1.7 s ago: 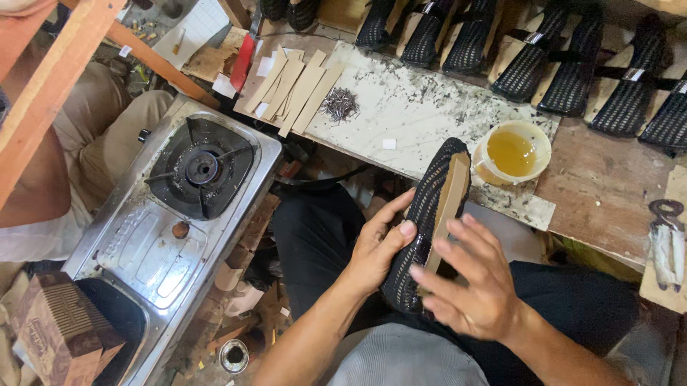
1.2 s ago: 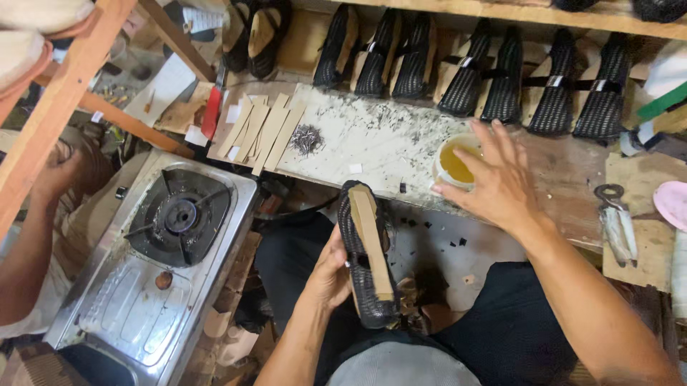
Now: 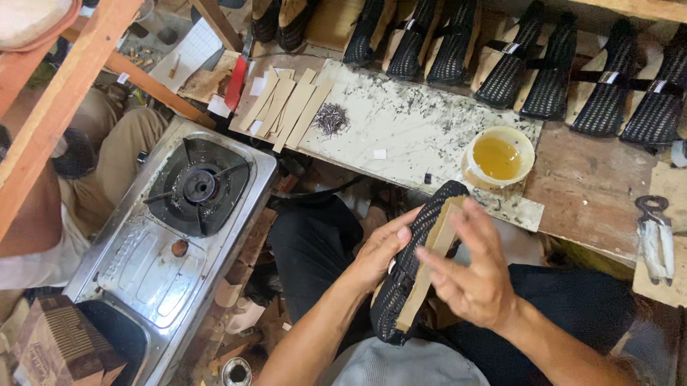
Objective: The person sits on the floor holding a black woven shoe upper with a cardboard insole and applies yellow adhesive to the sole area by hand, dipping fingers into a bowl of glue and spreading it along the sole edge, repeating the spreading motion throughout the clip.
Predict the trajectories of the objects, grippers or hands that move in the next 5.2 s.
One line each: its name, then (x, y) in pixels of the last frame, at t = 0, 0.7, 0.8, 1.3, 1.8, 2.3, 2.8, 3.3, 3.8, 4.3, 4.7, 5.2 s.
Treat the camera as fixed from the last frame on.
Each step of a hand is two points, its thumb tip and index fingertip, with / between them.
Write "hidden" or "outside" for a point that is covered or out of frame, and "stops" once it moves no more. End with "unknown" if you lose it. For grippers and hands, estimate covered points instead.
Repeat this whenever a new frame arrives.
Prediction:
black woven shoe on wooden last: (419, 263) (399, 255) (399, 257) (428, 266) (428, 267) (429, 273) (420, 270) (404, 255) (426, 266) (425, 270) (412, 256) (395, 271)
left hand: (407, 229)/(428, 210) (378, 220)/(401, 201) (377, 216)/(404, 200) (412, 234)/(433, 202) (411, 234)/(432, 204) (418, 259)/(432, 217) (409, 233)/(424, 206) (378, 229)/(398, 195) (415, 268)/(421, 210) (419, 277)/(420, 220) (382, 253)/(394, 204) (360, 229)/(405, 236)
right hand: (432, 279)/(418, 262) (474, 190)/(496, 161) (480, 188)/(501, 167) (441, 265)/(438, 220) (430, 278)/(418, 260) (468, 234)/(462, 212) (432, 272)/(424, 256) (488, 192)/(501, 182) (444, 245)/(442, 209) (452, 239)/(447, 216) (461, 237)/(450, 217) (462, 248)/(442, 207)

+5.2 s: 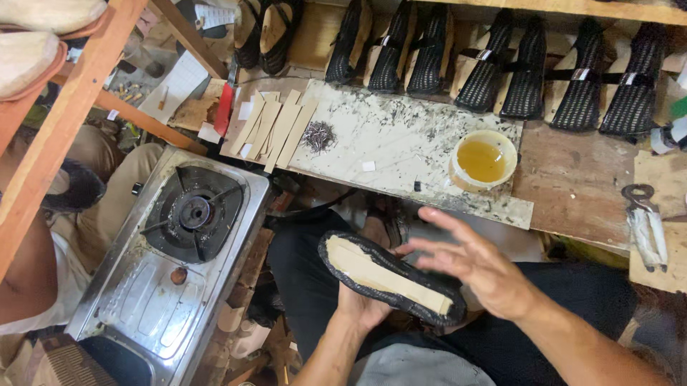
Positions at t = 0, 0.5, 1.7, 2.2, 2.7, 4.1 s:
black woven shoe on wooden last: (391, 279) (402, 276) (418, 239) (417, 239) (413, 233) (407, 232)
left hand: (353, 240)/(397, 243) (351, 262)/(400, 237) (395, 227)/(408, 206) (391, 222)/(408, 207) (387, 218)/(406, 203) (381, 224)/(393, 199)
right hand: (450, 251)/(430, 212) (457, 184)/(478, 160) (410, 309)/(396, 285) (407, 305)/(395, 284) (408, 311)/(398, 291) (418, 291)/(408, 260)

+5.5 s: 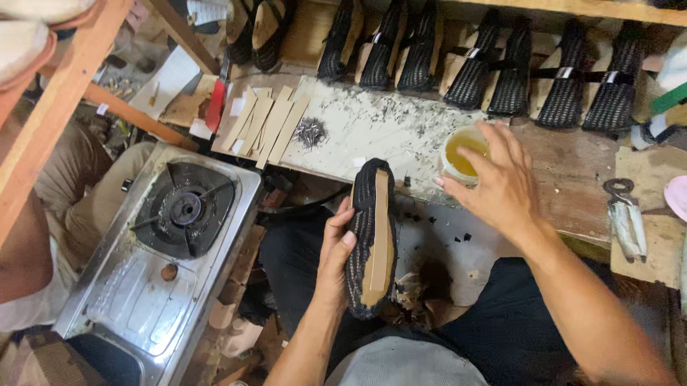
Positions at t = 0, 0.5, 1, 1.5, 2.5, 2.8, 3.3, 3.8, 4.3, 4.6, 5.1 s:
black woven shoe on wooden last: (371, 238) (383, 234) (401, 231) (389, 228) (405, 228) (402, 225) (410, 238) (398, 243) (389, 246) (393, 245) (404, 245)
left hand: (349, 234)/(355, 211) (362, 226)/(366, 199) (382, 226)/(384, 198) (370, 222)/(372, 194) (385, 223)/(386, 193) (384, 226)/(383, 195) (390, 243)/(392, 207) (381, 239)/(384, 211) (369, 235)/(377, 210) (375, 237)/(381, 211) (388, 237)/(392, 211)
right hand: (439, 188)/(457, 159) (448, 185)/(466, 165) (413, 256)/(406, 220) (413, 263)/(407, 245) (407, 279)/(402, 236) (408, 297)/(394, 277) (419, 274)/(408, 256) (436, 228)/(435, 206) (457, 171)/(476, 155) (465, 174)/(479, 177) (418, 244)/(412, 215)

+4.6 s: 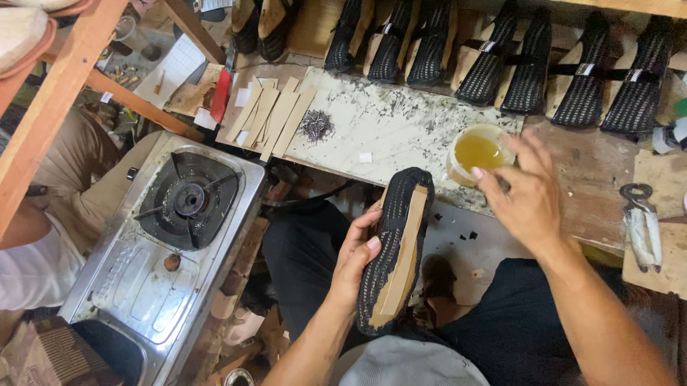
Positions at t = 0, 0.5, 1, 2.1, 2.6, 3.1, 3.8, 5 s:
black woven shoe on wooden last: (394, 251) (406, 251) (404, 245) (390, 248) (394, 262) (403, 264) (409, 266) (386, 276)
left hand: (376, 242)/(384, 214) (389, 243)/(394, 215) (386, 239)/(390, 210) (371, 228)/(383, 209) (376, 242)/(391, 221) (388, 252)/(399, 227) (396, 265)/(405, 234) (365, 261)/(389, 237)
right hand: (473, 178)/(487, 181) (420, 251)/(414, 221) (409, 280)/(404, 253) (455, 185)/(472, 163) (471, 210)/(458, 210) (429, 259)/(422, 227) (458, 234)/(450, 211) (456, 258)/(442, 225)

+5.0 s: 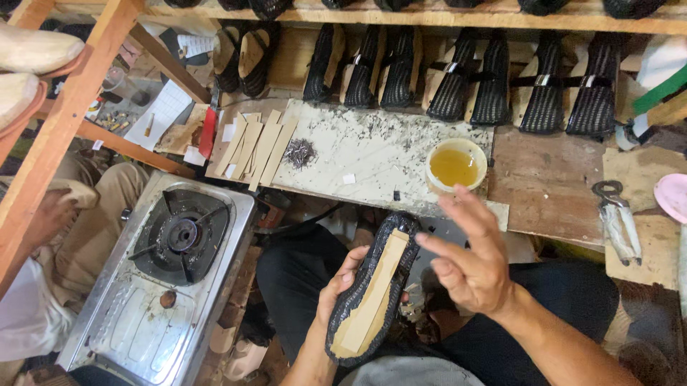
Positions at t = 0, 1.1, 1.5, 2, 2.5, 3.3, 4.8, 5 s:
black woven shoe on wooden last: (371, 288) (368, 272) (375, 261) (370, 250) (382, 241) (394, 248) (393, 288) (348, 227)
left hand: (349, 276)/(371, 251) (342, 263)/(361, 236) (352, 251)/(367, 224) (341, 242)/(361, 219) (350, 234)/(364, 210) (364, 237)/(374, 213) (324, 303)/(346, 291) (293, 274)/(311, 256)
right hand: (430, 263)/(415, 234) (445, 183)/(456, 165) (448, 198)/(445, 202) (415, 244)/(420, 227) (438, 198)/(447, 200) (402, 298)/(389, 267) (478, 291)/(503, 243) (489, 282)/(508, 245)

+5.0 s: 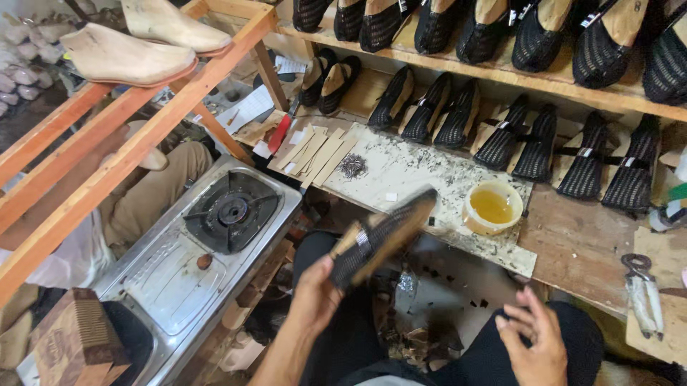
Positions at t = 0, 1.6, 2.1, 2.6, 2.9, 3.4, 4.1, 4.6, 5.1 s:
black woven shoe on wooden last: (381, 238) (359, 95) stops
black woven shoe on wooden last: (338, 85) (338, 85) (338, 85) (322, 90) (328, 140) (405, 288) (414, 274) (421, 276) (406, 271)
left hand: (328, 261)/(345, 252) (342, 94)/(353, 94) (335, 72)/(322, 67) (313, 69)/(316, 78) (314, 153)/(326, 150) (392, 267)/(411, 259) (408, 236)/(422, 223) (412, 240)/(418, 229) (391, 245)/(407, 236)

